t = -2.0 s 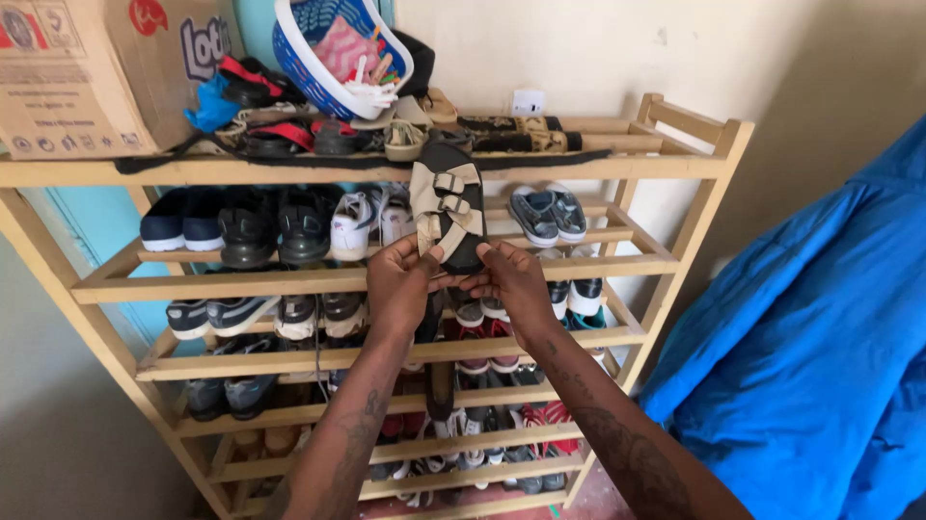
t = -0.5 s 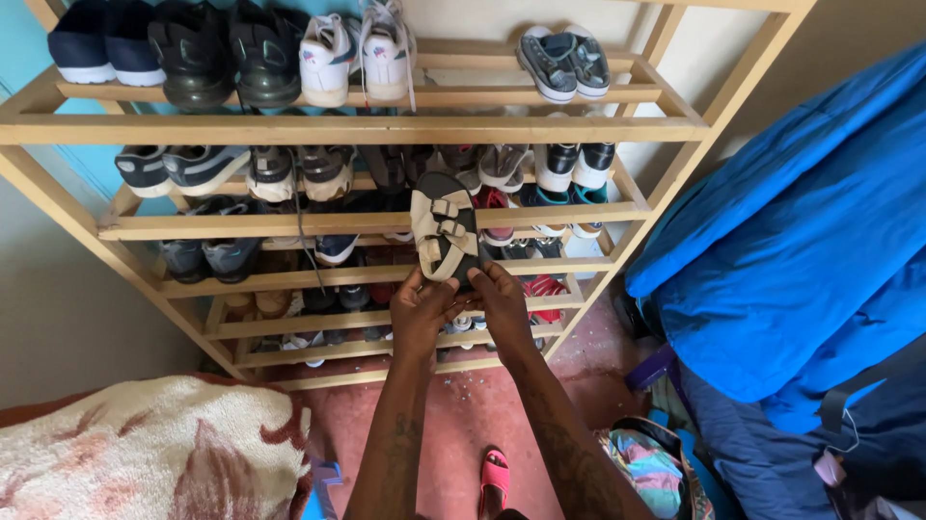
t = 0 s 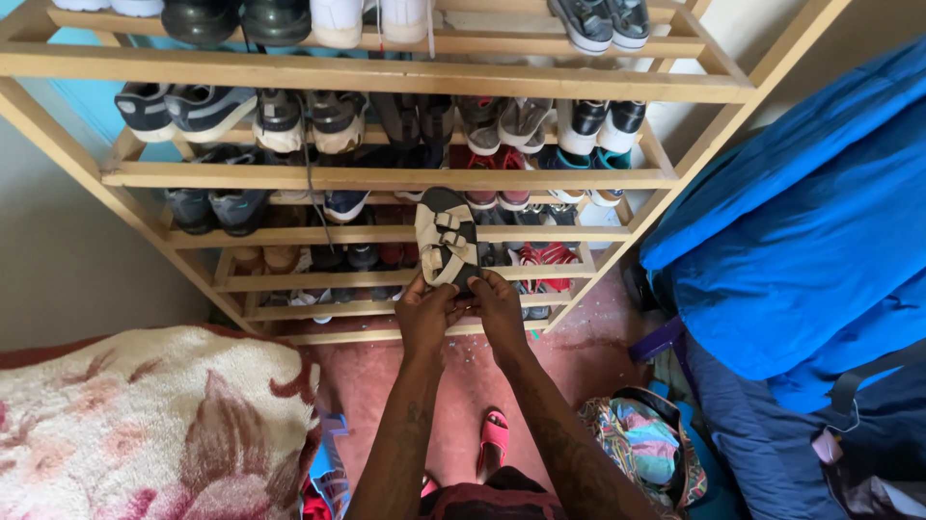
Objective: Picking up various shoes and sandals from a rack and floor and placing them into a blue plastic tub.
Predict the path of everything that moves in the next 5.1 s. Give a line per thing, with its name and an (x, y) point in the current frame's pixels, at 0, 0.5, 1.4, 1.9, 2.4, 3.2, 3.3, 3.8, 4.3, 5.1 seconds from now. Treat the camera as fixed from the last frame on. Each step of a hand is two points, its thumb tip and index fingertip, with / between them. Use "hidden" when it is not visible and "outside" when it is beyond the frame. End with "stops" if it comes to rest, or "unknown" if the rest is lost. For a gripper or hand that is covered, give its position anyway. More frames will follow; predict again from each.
black sandal with cream straps: (447, 243) (443, 266) (454, 265) (438, 285) (392, 321) (319, 460) (310, 491) outside outside outside
left hand: (452, 286)/(449, 269) (447, 305)/(445, 292) (475, 297)/(469, 287) (469, 316)/(459, 305) (433, 353)/(421, 343) (378, 490)/(359, 476) (373, 519)/(349, 504) outside outside outside
right hand: (473, 279)/(464, 278) (469, 299)/(460, 302) (486, 289)/(475, 290) (475, 303)/(463, 302) (436, 332)/(428, 337) (380, 448)/(367, 454) (375, 471)/(373, 480) outside outside outside

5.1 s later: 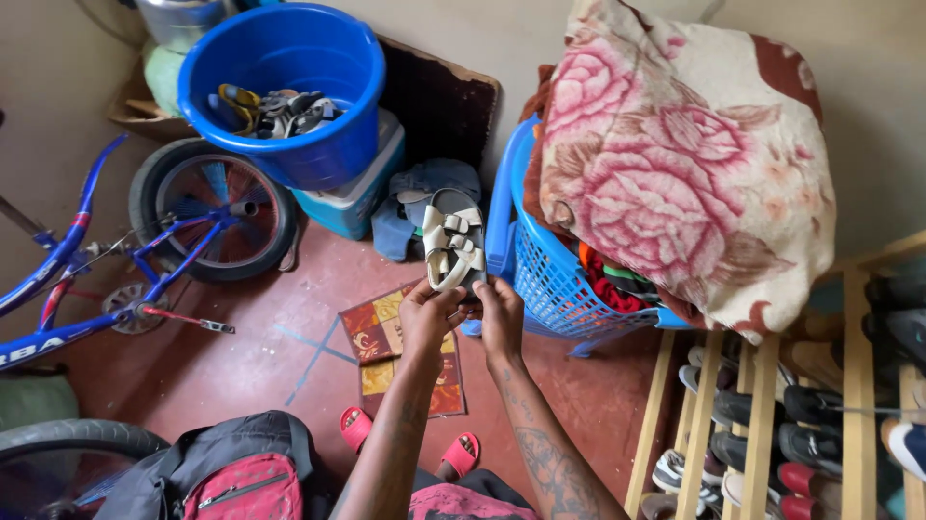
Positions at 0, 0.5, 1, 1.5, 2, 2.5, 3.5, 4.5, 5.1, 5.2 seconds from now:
black sandal with cream straps: (454, 243) (374, 203) (309, 176) (291, 165) (299, 119) (291, 106) (211, 29) outside outside outside
left hand: (457, 289)/(455, 279) (377, 248)/(378, 238) (315, 220)/(316, 209) (298, 205)/(299, 196) (314, 155)/(312, 149) (310, 137)/(307, 132) (222, 62)/(221, 58) (247, 18)/(248, 15) outside outside
right hand: (480, 281)/(470, 279) (403, 241)/(394, 239) (339, 212)/(330, 213) (324, 197)/(317, 201) (334, 145)/(327, 152) (326, 125)/(317, 133) (242, 58)/(238, 64) (263, 10)/(258, 18) outside outside

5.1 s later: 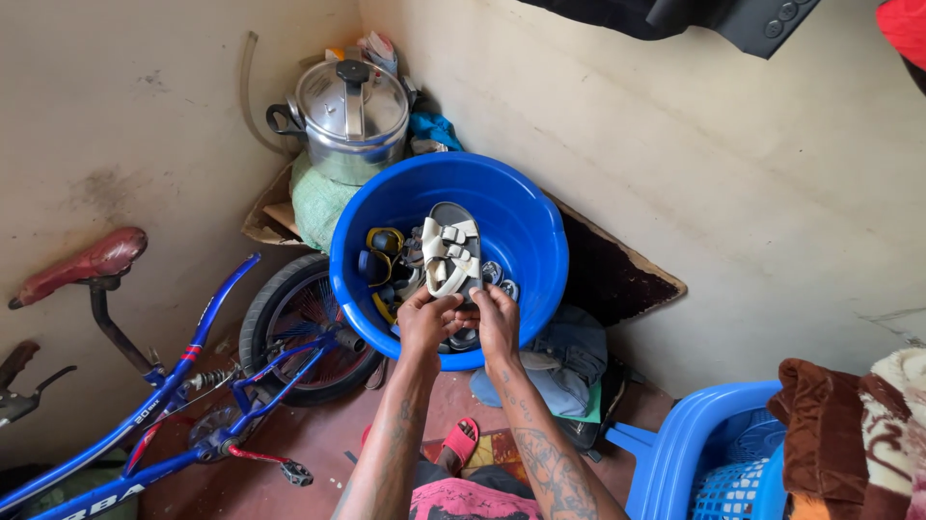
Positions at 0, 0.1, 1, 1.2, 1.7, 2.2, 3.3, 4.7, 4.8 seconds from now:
black sandal with cream straps: (451, 251) (453, 248) (454, 226) (460, 229) (487, 218) (493, 262) (428, 277) (403, 247) (403, 247)
left hand: (455, 298)/(455, 285) (456, 291)/(456, 279) (438, 251)/(441, 240) (442, 252)/(446, 241) (484, 243)/(487, 235) (497, 278)/(499, 278) (419, 282)/(418, 278) (390, 231)/(394, 227) (391, 223)/(395, 220)
right hand: (476, 288)/(464, 287) (476, 284)/(464, 283) (456, 248)/(446, 248) (461, 250)/(451, 249) (504, 238)/(493, 238) (515, 272)/(505, 278) (432, 281)/(426, 284) (422, 226)/(416, 229) (429, 221)/(421, 224)

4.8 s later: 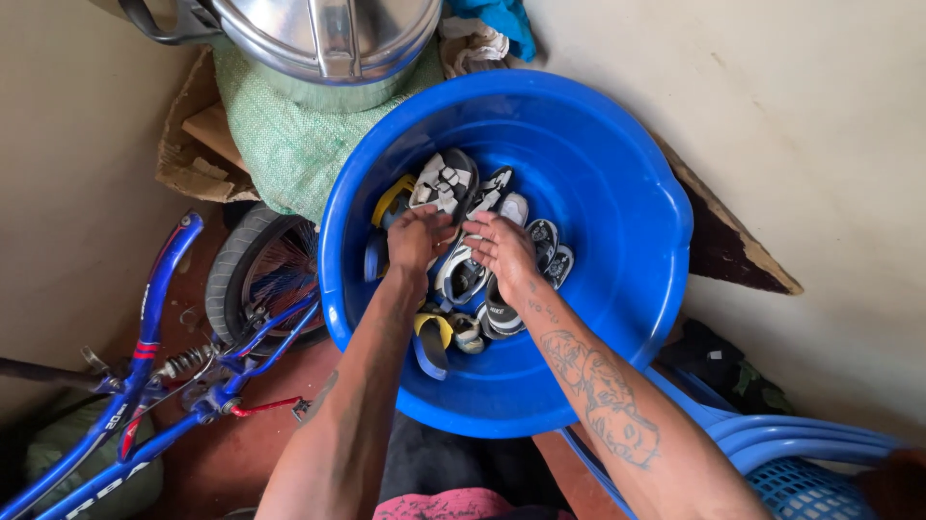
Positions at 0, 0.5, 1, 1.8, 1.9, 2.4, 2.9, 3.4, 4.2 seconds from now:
left hand: (431, 219)/(435, 209) (456, 220)/(459, 205) (526, 264)/(530, 246) (693, 321)/(686, 291) (704, 323)/(696, 292) (692, 349)/(699, 333) (699, 397)/(712, 387) (714, 492)/(728, 483) outside
right hand: (493, 219)/(476, 215) (534, 222)/(518, 217) (616, 266)/(592, 259) (781, 321)/(761, 305) (791, 331)/(770, 313) (778, 395)/(741, 370) (748, 476)/(739, 448) outside outside

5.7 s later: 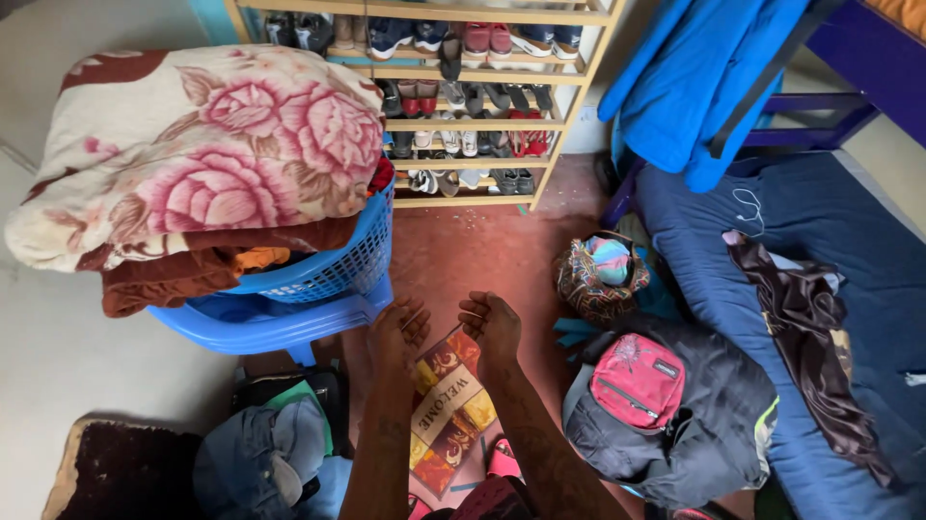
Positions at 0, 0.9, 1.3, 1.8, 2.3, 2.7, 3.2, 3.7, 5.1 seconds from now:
left hand: (403, 310)/(406, 299) (478, 277)/(480, 268) (508, 269)/(509, 259) (533, 214)/(545, 212) (520, 171)/(519, 169) (509, 151)/(515, 146) (466, 160)/(465, 175) (488, 102)/(493, 124) (495, 19)/(503, 20)
right hand: (491, 296)/(473, 297) (561, 265)/(543, 265) (582, 255)/(568, 258) (591, 218)/(572, 215) (532, 189)/(526, 178) (527, 152)/(518, 148) (522, 150)/(513, 151) (540, 114)/(532, 112) (538, 21)/(530, 20)

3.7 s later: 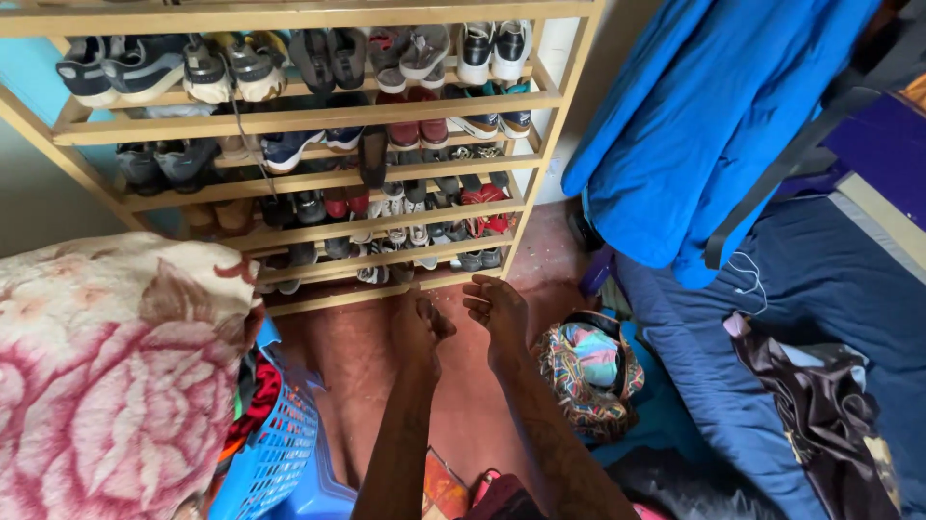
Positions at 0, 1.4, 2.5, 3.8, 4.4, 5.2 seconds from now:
left hand: (411, 287)/(420, 322) (417, 145)/(429, 144) outside outside outside outside
right hand: (488, 287)/(476, 280) (476, 143)/(466, 141) outside outside outside outside

